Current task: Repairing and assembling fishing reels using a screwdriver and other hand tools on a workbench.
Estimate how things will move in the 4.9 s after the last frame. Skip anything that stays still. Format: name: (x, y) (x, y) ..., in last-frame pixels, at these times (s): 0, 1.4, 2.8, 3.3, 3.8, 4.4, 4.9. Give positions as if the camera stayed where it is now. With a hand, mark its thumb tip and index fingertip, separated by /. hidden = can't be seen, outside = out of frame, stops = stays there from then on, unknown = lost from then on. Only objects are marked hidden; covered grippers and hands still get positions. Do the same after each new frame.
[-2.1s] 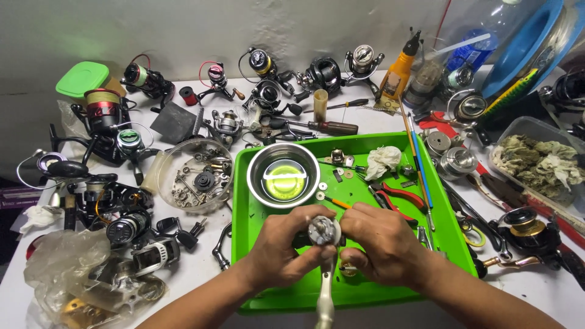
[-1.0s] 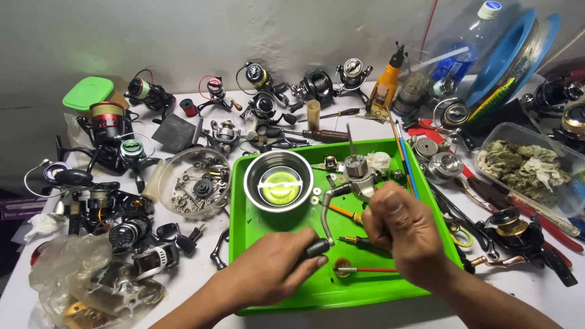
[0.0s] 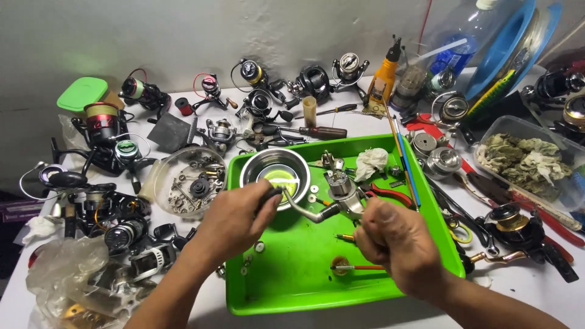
silver spinning reel body with crank handle: (346, 199) (357, 189) (348, 203) (348, 200) (353, 199) (351, 200) (354, 196)
left hand: (278, 200)/(269, 206) (327, 272)/(311, 268) (290, 224)/(281, 235) (287, 214)/(286, 221) (282, 208)/(283, 208) (282, 201)/(281, 211) (301, 264)/(294, 266)
right hand: (381, 212)/(381, 244) (398, 195)/(397, 230) (387, 212)/(389, 245) (385, 206)/(385, 238) (395, 204)/(392, 238) (389, 206)/(390, 239) (400, 200)/(398, 233)

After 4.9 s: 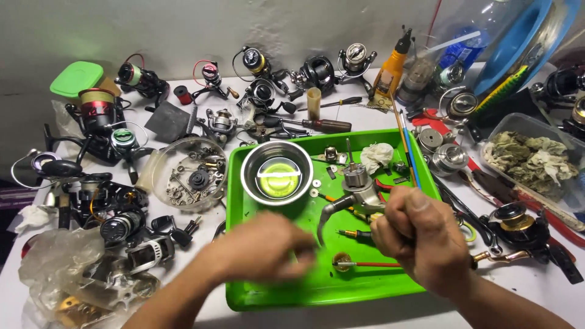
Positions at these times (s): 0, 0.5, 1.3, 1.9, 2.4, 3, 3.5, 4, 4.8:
left hand: (304, 260)/(297, 262) (296, 215)/(298, 228) (297, 200)/(290, 211) (299, 224)/(304, 238) (295, 199)/(290, 206) (309, 236)/(309, 251) (288, 189)/(280, 209) (303, 254)/(307, 247) (305, 254)/(305, 250)
right hand: (413, 198)/(409, 232) (397, 200)/(398, 233) (417, 189)/(410, 227) (399, 197)/(400, 231) (408, 196)/(406, 231) (396, 199)/(395, 233) (401, 203)/(399, 237) (411, 193)/(405, 230) (407, 192)/(401, 228)

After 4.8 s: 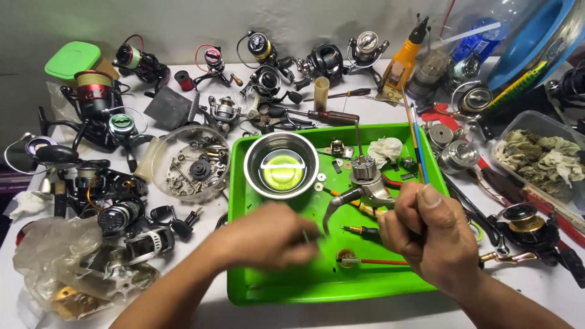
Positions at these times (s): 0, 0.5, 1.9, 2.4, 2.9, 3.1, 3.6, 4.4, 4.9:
silver spinning reel body with crank handle: (370, 185) (368, 190) (368, 194) (365, 196) (370, 197) (368, 197) (368, 197) (364, 198) (368, 196)
left hand: (310, 251)/(310, 247) (331, 283)/(323, 274) (304, 203)/(302, 219) (334, 290)/(306, 281) (304, 234)/(298, 231) (334, 300)/(307, 283) (301, 225)/(290, 228) (309, 250)/(313, 257) (292, 186)/(283, 197)
right hand: (424, 193)/(414, 229) (418, 198)/(410, 234) (410, 207)/(409, 242) (410, 208)/(407, 242) (426, 210)/(418, 247) (417, 210)/(412, 246) (421, 209)/(412, 245) (403, 216)/(402, 249) (422, 214)/(413, 250)

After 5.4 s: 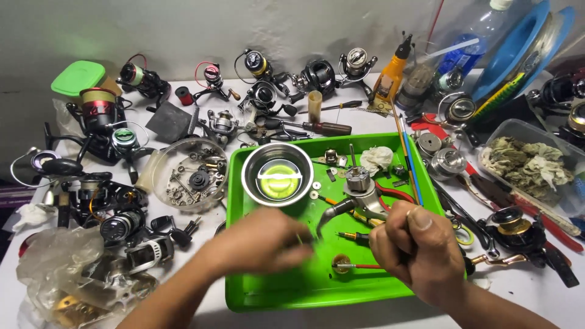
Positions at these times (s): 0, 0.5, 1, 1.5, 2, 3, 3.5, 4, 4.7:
silver spinning reel body with crank handle: (362, 195) (355, 200) (333, 216) (312, 211) (288, 236) (264, 220) (267, 222) (273, 229) (274, 231)
yellow-handled screwdriver: (366, 218) (366, 218) (366, 218) (366, 218) (366, 218) (350, 209) (371, 200) (343, 189) (343, 189)
left hand: (308, 254)/(305, 249) (320, 301)/(296, 281) (297, 230)/(318, 169) (322, 250)/(308, 177) (311, 252)/(319, 223) (281, 222)/(291, 204) (288, 226)/(296, 208) (294, 233)/(299, 215) (294, 235)/(300, 217)
right hand: (415, 216)/(405, 249) (399, 213)/(394, 248) (424, 233)/(411, 267) (370, 261)/(374, 283) (328, 319)/(313, 303) (364, 214)/(368, 206) (376, 215)/(391, 213) (359, 215)/(356, 209) (353, 218)/(347, 214)

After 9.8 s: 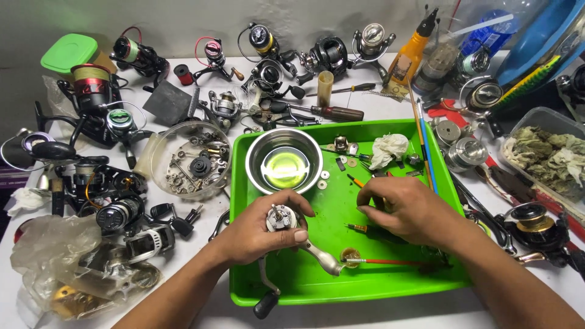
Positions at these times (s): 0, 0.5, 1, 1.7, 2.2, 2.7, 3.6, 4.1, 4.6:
silver spinning reel body with crank handle: (282, 228) (292, 240) (300, 252) (305, 259) (306, 261) (308, 259) (310, 254) stops
left hand: (303, 234)/(310, 214) (316, 253)/(318, 229) (326, 268)/(329, 243) (330, 271)/(319, 255) (328, 276)/(309, 263) (333, 276)/(330, 246) (322, 266)/(324, 233) (321, 265)/(321, 228) (322, 264)/(319, 228)
right hand: (363, 211)/(362, 206) (347, 231)/(339, 220) (344, 255)/(338, 249) (317, 268)/(310, 261) (317, 270)/(311, 264) (326, 270)/(322, 268) (318, 260)/(318, 248) (319, 252)/(325, 251) (320, 252)/(324, 251)

